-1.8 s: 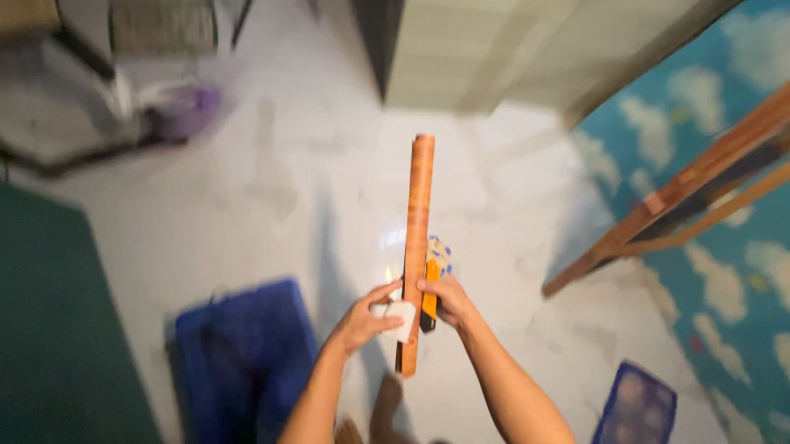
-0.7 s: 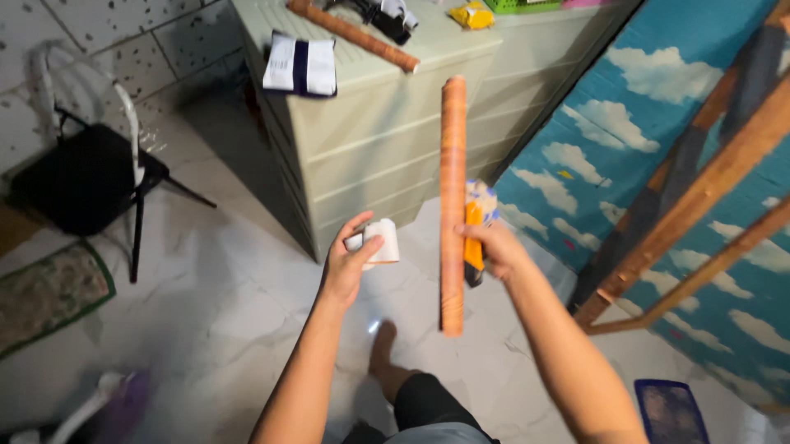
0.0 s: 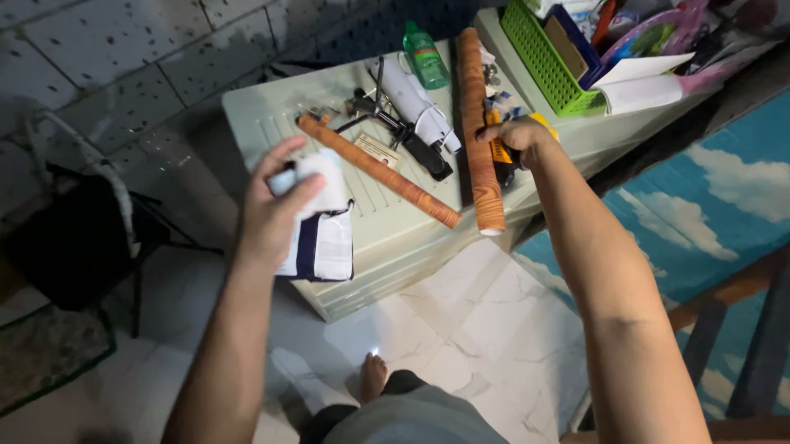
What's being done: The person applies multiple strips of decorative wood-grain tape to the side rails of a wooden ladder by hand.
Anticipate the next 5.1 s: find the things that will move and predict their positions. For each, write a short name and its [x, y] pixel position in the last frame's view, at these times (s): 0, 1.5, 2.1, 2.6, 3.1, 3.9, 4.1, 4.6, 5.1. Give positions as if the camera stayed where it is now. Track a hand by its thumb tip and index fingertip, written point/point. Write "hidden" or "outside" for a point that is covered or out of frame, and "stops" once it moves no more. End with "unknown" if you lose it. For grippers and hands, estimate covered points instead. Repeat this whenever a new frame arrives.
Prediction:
yellow utility knife and tools bunch: [501, 146] [337, 205] stops
small white-backed tape roll: [315, 180] [342, 111] [360, 111] [343, 111] [344, 115] [344, 138] [344, 137] [350, 136] [381, 178]
small white-backed tape roll: hidden [315, 104] [313, 151] stops
left hand: [320, 182]/[304, 142] [339, 117]/[343, 93] [331, 93]/[346, 90] [338, 82]/[352, 96] [340, 100]/[350, 95] [339, 82]/[338, 74] [345, 88]/[341, 72] [354, 90]/[363, 96] [385, 168]/[395, 144]
right hand: [478, 138]/[481, 139] [338, 127]/[353, 95] [360, 124]/[370, 117] [342, 136]/[348, 123] [348, 141]/[359, 129] [391, 138]/[388, 132] [373, 150]/[376, 122] [348, 158]/[362, 153] [372, 211]/[391, 208]

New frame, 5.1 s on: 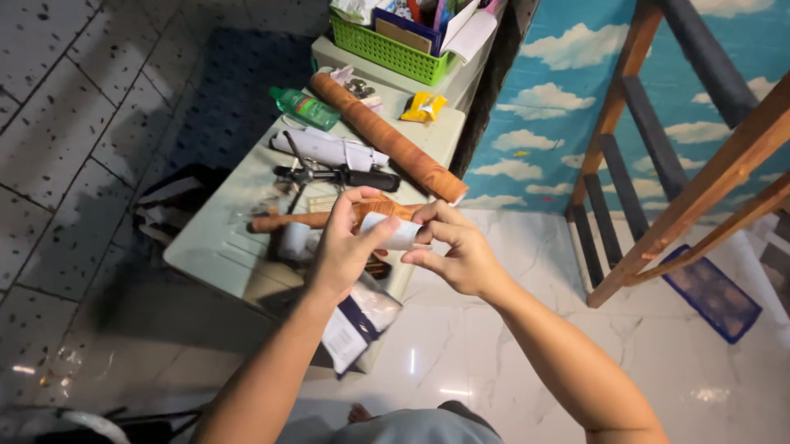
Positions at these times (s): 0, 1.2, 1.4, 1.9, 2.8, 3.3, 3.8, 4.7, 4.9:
small white-backed tape roll: [391, 231] [535, 307] [536, 316] [533, 314] [528, 307] [517, 312] [511, 307] [500, 309] [500, 310]
left hand: [391, 221]/[377, 196] [553, 286]/[541, 281] [544, 286]/[535, 285] [543, 282]/[531, 283] [532, 289]/[527, 284] [530, 291]/[518, 286] [526, 281]/[513, 280] [494, 260]/[493, 290] [500, 263]/[493, 290]
right hand: [407, 261]/[419, 247] [549, 362]/[536, 341] [550, 360]/[538, 345] [558, 353]/[544, 328] [552, 335]/[550, 329] [556, 335]/[542, 321] [542, 348]/[522, 318] [526, 344]/[512, 314] [519, 360]/[500, 310]

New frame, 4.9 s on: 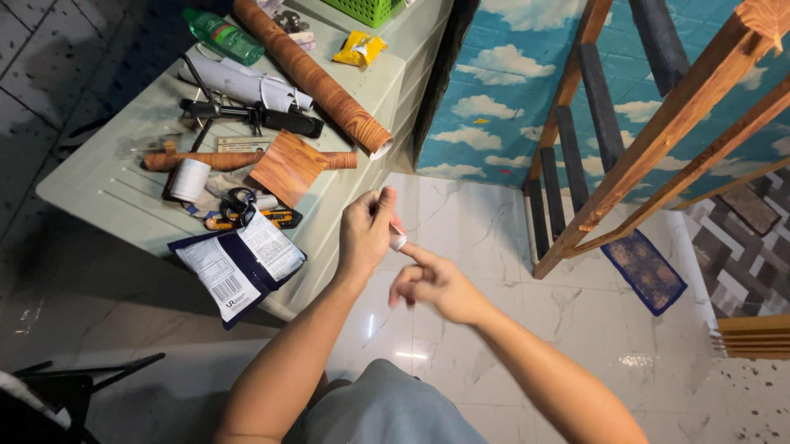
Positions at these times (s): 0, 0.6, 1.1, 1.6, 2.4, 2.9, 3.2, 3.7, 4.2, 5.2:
small white-backed tape roll: [394, 238] [394, 237] [391, 236] [396, 223] [384, 231] [358, 222] [352, 229] [328, 231] [277, 230] [428, 251]
left hand: [391, 189]/[389, 219] [383, 186]/[386, 222] [379, 181]/[386, 219] [393, 215]/[385, 206] [388, 247]/[393, 211] [366, 233]/[357, 199] [361, 230]/[349, 217] [325, 233]/[327, 228] [276, 232]/[277, 218] [426, 254]/[433, 240]
right hand: [411, 287]/[395, 239] [415, 280]/[392, 244] [407, 283]/[389, 244] [425, 253]/[401, 229] [397, 242]/[391, 223] [363, 249]/[370, 229] [360, 242]/[364, 228] [343, 231]/[340, 227] [303, 230]/[299, 223] [445, 254]/[444, 245]

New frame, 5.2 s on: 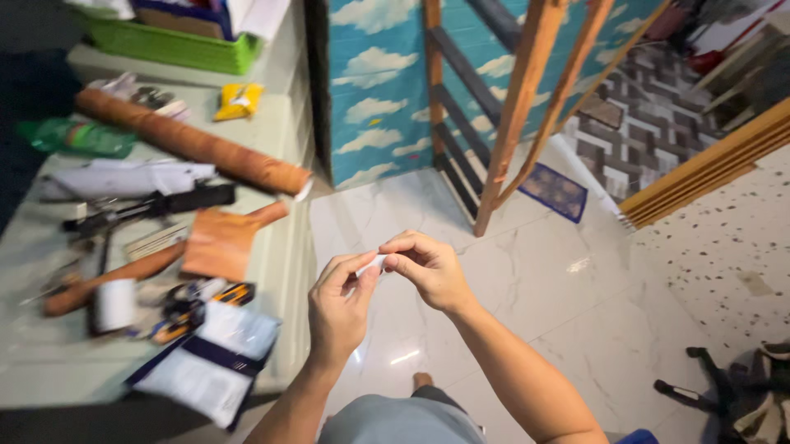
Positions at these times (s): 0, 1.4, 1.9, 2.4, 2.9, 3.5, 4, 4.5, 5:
small white-backed tape roll: [373, 264] [438, 139] [453, 138] [443, 143] [447, 137] [445, 136] [471, 141] [485, 147] [491, 171]
small wood-grain tape scrap: hidden [528, 93] [528, 93] [533, 75] [527, 89] [525, 98] [508, 114] [500, 137] [503, 165]
left hand: [372, 268]/[373, 253] [440, 132]/[441, 125] [457, 130]/[454, 126] [448, 135]/[446, 131] [453, 127]/[450, 124] [450, 127]/[448, 123] [477, 135]/[473, 126] [496, 142]/[493, 129] [499, 164]/[496, 156]
right hand: [390, 260]/[384, 252] [526, 97]/[522, 102] [530, 89]/[535, 87] [533, 75]/[535, 69] [538, 75]/[540, 74] [533, 86]/[529, 91] [522, 118]/[526, 115] [511, 143]/[512, 132] [520, 177]/[519, 161]

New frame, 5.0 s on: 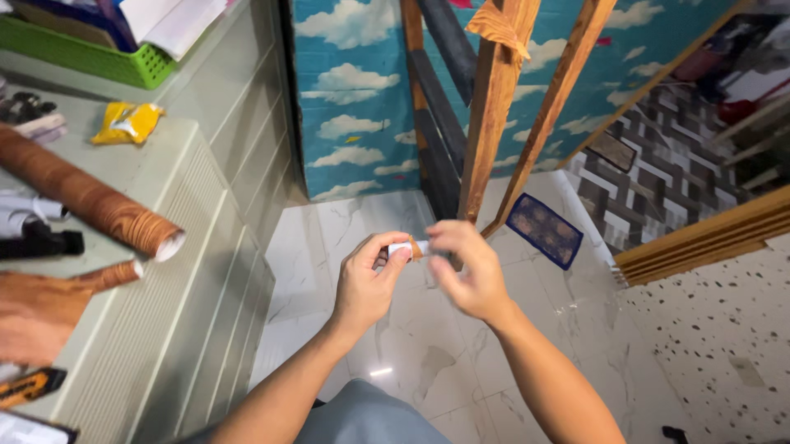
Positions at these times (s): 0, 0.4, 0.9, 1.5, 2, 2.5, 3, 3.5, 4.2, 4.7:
small white-backed tape roll: [407, 249] [366, 283] [195, 318] outside outside outside outside outside outside hidden
small white-backed tape roll: hidden hidden outside outside outside [25, 383] [245, 331] [288, 344] [365, 367] [404, 377]
small wood-grain tape scrap: [416, 249] [374, 284] [189, 324] hidden hidden hidden hidden hidden hidden hidden
left hand: [405, 250]/[406, 239] [362, 288]/[359, 271] [166, 338]/[160, 326] outside outside [63, 320]/[91, 325] [269, 294]/[274, 299] [286, 312]/[304, 289] [367, 315]/[379, 338] [402, 328]/[408, 323]
right hand: [427, 272]/[422, 256] [371, 299]/[366, 272] [179, 342]/[164, 322] outside outside [137, 356]/[90, 361] [305, 331]/[283, 324] [308, 359]/[306, 352] [384, 379]/[382, 374] [403, 388]/[403, 370]

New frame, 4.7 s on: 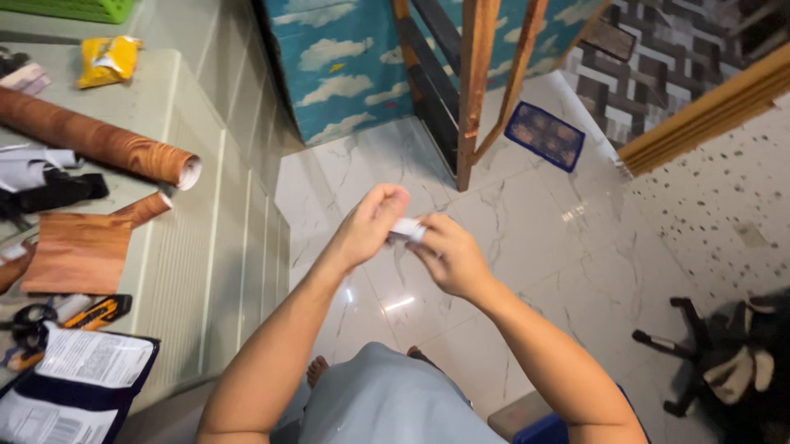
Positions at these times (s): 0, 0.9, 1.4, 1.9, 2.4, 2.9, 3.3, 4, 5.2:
small white-backed tape roll: [407, 229] [434, 218] [519, 229] [577, 215] [586, 149] [577, 106] [566, 96] [490, 124] [544, 92]
small wood-grain tape scrap: hidden hidden hidden [471, 134] [471, 134] [471, 134] [471, 134] [452, 117] [500, 127]
left hand: [402, 198]/[408, 197] [429, 217]/[431, 219] [509, 227]/[504, 238] [551, 214]/[553, 225] [570, 159]/[567, 156] [566, 114]/[559, 116] [554, 104]/[545, 107] [476, 135]/[472, 138] [527, 110]/[518, 111]
right hand: [410, 249]/[407, 233] [433, 234]/[425, 226] [515, 252]/[507, 242] [571, 234]/[574, 226] [592, 176]/[579, 168] [581, 134]/[568, 129] [568, 115]/[555, 118] [465, 105]/[463, 110] [533, 105]/[539, 103]

